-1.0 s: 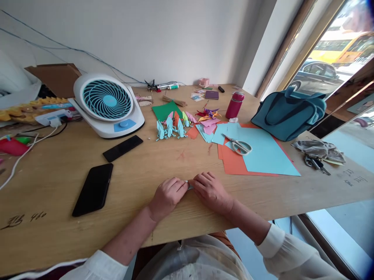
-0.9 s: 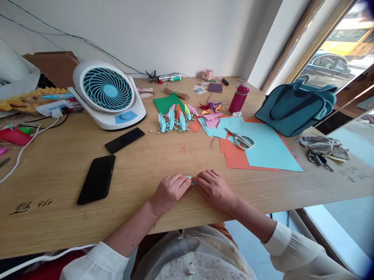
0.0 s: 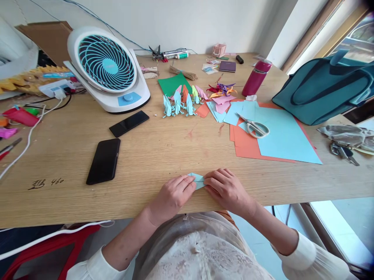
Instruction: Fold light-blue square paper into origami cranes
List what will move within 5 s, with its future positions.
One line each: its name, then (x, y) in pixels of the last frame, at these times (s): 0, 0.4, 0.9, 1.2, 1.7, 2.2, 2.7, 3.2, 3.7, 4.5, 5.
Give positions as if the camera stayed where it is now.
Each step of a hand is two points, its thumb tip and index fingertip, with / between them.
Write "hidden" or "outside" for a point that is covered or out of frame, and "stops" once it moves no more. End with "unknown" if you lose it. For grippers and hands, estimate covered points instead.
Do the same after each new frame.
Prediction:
left hand: (194, 188)/(197, 187) (194, 192)/(196, 191) (195, 192)/(196, 194) (196, 192)/(196, 194) (192, 194)/(195, 195) (192, 193)/(194, 194) (191, 193)/(193, 195) (191, 189)/(193, 191) stops

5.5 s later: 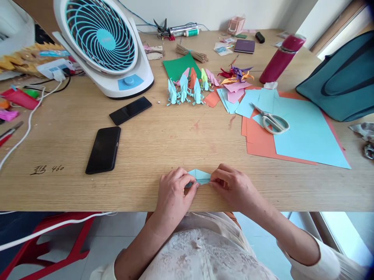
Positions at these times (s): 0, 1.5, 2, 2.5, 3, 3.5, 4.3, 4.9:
left hand: (196, 183)/(195, 186) (191, 181)/(192, 186) (192, 181)/(192, 185) (191, 180)/(192, 185) (196, 184)/(203, 182) (191, 198)/(207, 184) (202, 204)/(207, 184) (203, 203)/(206, 183)
right hand: (214, 181)/(214, 186) (213, 179)/(216, 184) (213, 179)/(218, 184) (213, 179)/(218, 183) (213, 178)/(217, 183) (222, 177)/(220, 183) (217, 180)/(216, 184) (219, 179)/(218, 184)

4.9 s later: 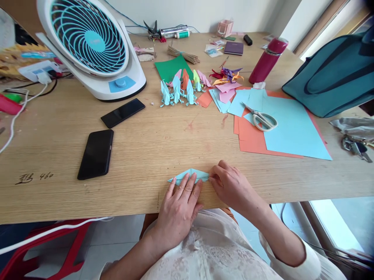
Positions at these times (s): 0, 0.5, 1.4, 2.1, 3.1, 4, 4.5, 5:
left hand: (200, 200)/(202, 181) (202, 202)/(202, 181) (201, 203)/(203, 180) (203, 202)/(202, 179) (203, 206)/(198, 180) (195, 211)/(195, 179) (196, 216)/(194, 179) (193, 214)/(194, 180)
right hand: (214, 176)/(213, 181) (228, 172)/(227, 176) (215, 193)/(208, 180) (213, 191)/(208, 178) (212, 194)/(199, 182) (208, 193)/(197, 182) (198, 203)/(194, 181) (195, 201)/(194, 182)

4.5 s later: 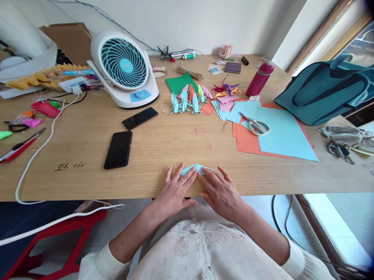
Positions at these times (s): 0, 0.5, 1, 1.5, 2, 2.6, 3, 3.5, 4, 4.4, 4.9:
left hand: (200, 206)/(199, 174) (197, 204)/(198, 176) (197, 207)/(198, 176) (193, 201)/(195, 177) (192, 198)/(195, 178) (192, 207)/(194, 177) (192, 208)/(193, 178) (199, 209)/(199, 178) (201, 204)/(199, 178) stops
right hand: (202, 194)/(198, 176) (199, 193)/(198, 177) (200, 192)/(199, 179) (201, 190)/(199, 178) (201, 191)/(198, 178) (200, 189)/(197, 177) (200, 189)/(197, 176) (203, 189)/(197, 176) (209, 189)/(200, 179) stops

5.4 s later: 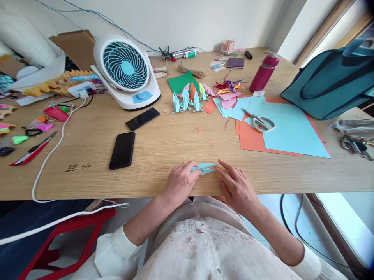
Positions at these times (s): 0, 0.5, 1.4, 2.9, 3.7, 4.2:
folded light-blue origami paper: (202, 167) (197, 167) (193, 168) (194, 168) (200, 170) (201, 172)
left hand: (197, 175)/(201, 175) (198, 177)/(196, 167) (203, 168)/(198, 171) (202, 165)/(198, 169) (202, 163)/(199, 167) (204, 167)/(200, 168)
right hand: (223, 179)/(214, 169) (223, 179)/(215, 169) (200, 173)/(200, 176) (201, 168)/(203, 173) (202, 166)/(205, 172) (201, 170)/(204, 173)

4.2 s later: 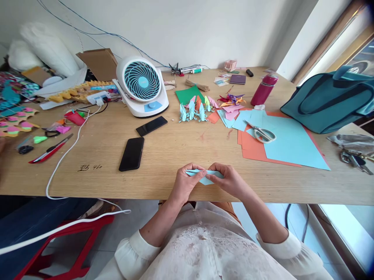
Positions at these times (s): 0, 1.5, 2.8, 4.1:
left hand: (209, 172)/(205, 173) (205, 177)/(208, 176) (203, 178)/(202, 181) (198, 177)/(199, 180)
right hand: (206, 175)/(209, 178) (216, 181)/(208, 179) (210, 180)/(208, 179) (209, 179)/(207, 183)

